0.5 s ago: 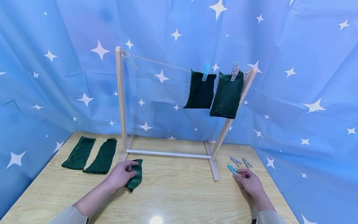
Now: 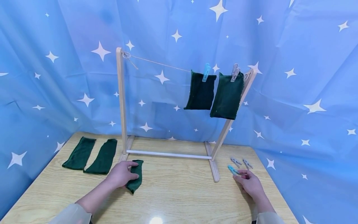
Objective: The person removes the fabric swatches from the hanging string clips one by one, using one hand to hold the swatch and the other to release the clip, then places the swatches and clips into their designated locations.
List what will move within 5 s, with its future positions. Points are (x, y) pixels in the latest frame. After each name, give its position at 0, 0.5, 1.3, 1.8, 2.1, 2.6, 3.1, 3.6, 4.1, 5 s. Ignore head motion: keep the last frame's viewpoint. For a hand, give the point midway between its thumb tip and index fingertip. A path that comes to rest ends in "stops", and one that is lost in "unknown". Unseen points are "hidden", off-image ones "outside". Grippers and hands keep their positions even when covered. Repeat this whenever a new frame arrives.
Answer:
left hand: (142, 171) (140, 179) (138, 177) (139, 177) (139, 176) (143, 168) (158, 150) (174, 126) (190, 100) (203, 86)
right hand: (240, 174) (240, 175) (241, 174) (241, 173) (241, 173) (243, 172) (249, 158) (242, 133) (236, 108) (218, 72)

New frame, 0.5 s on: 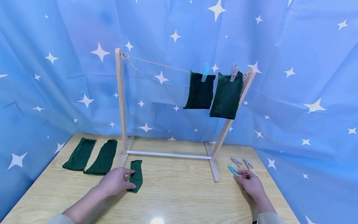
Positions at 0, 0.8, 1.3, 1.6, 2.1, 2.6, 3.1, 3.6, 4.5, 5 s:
left hand: (140, 180) (138, 178) (139, 177) (139, 177) (143, 169) (158, 151) (174, 126) (190, 101) (202, 86) (200, 86)
right hand: (241, 175) (241, 174) (242, 173) (242, 173) (243, 172) (250, 158) (242, 133) (235, 108) (217, 72) (211, 64)

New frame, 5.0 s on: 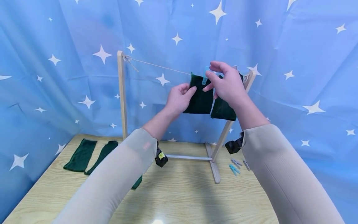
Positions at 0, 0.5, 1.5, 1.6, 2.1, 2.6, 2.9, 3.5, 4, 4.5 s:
dark green fabric swatch: (200, 95) (200, 96) (198, 101) (197, 103) (186, 123) (173, 145) (167, 152) (163, 166) (162, 169) (160, 171)
turquoise clothespin: (205, 76) (206, 78) (213, 75) (215, 76) (229, 108) (241, 141) (243, 151) (251, 171) (252, 178) (252, 177)
left hand: (201, 87) (200, 86) (197, 90) (196, 91) (185, 107) (173, 129) (167, 138) (165, 151) (164, 155) (162, 157)
right hand: (212, 66) (210, 69) (222, 71) (224, 72) (238, 106) (248, 138) (251, 150) (259, 169) (261, 180) (259, 180)

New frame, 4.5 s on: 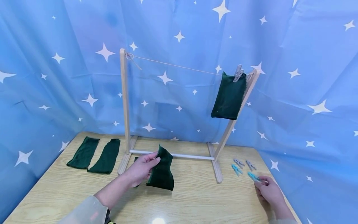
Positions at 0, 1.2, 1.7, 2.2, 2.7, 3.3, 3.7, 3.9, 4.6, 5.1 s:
dark green fabric swatch: (162, 169) (159, 176) (160, 176) (160, 175) (161, 176) (161, 174) (161, 176) (161, 177) (161, 182) (159, 187)
left hand: (164, 155) (159, 159) (164, 173) (166, 193) (166, 189) (166, 186) (166, 189) (167, 190) (170, 185) (171, 174)

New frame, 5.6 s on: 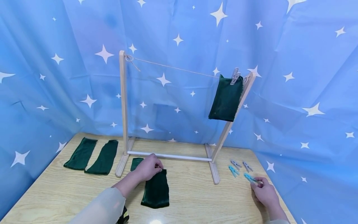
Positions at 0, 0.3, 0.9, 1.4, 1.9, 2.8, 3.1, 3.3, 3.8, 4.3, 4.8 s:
dark green fabric swatch: (156, 188) (157, 186) (157, 186) (159, 187) (159, 183) (157, 178) (156, 177) (157, 177) (162, 180) stops
left hand: (166, 170) (167, 170) (167, 170) (167, 182) (164, 189) (162, 183) (162, 183) (162, 182) (172, 168) (190, 148) (207, 118)
right hand: (259, 182) (258, 182) (259, 182) (258, 182) (258, 182) (259, 181) (259, 181) (259, 182) (260, 173) (257, 140) (258, 98)

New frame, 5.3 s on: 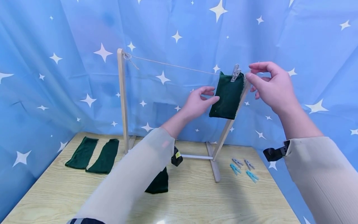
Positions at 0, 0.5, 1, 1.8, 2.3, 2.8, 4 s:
wide green fabric swatch: (227, 96) (227, 97) (224, 97) (224, 99) (221, 105) (213, 123) (192, 163)
gray clothespin: (235, 73) (235, 73) (234, 75) (238, 75) (249, 70) (259, 101) (250, 182)
left hand: (221, 93) (226, 91) (222, 93) (226, 92) (226, 93) (217, 108) (197, 148)
right hand: (252, 69) (242, 64) (238, 69) (244, 69) (260, 65) (267, 101) (256, 180)

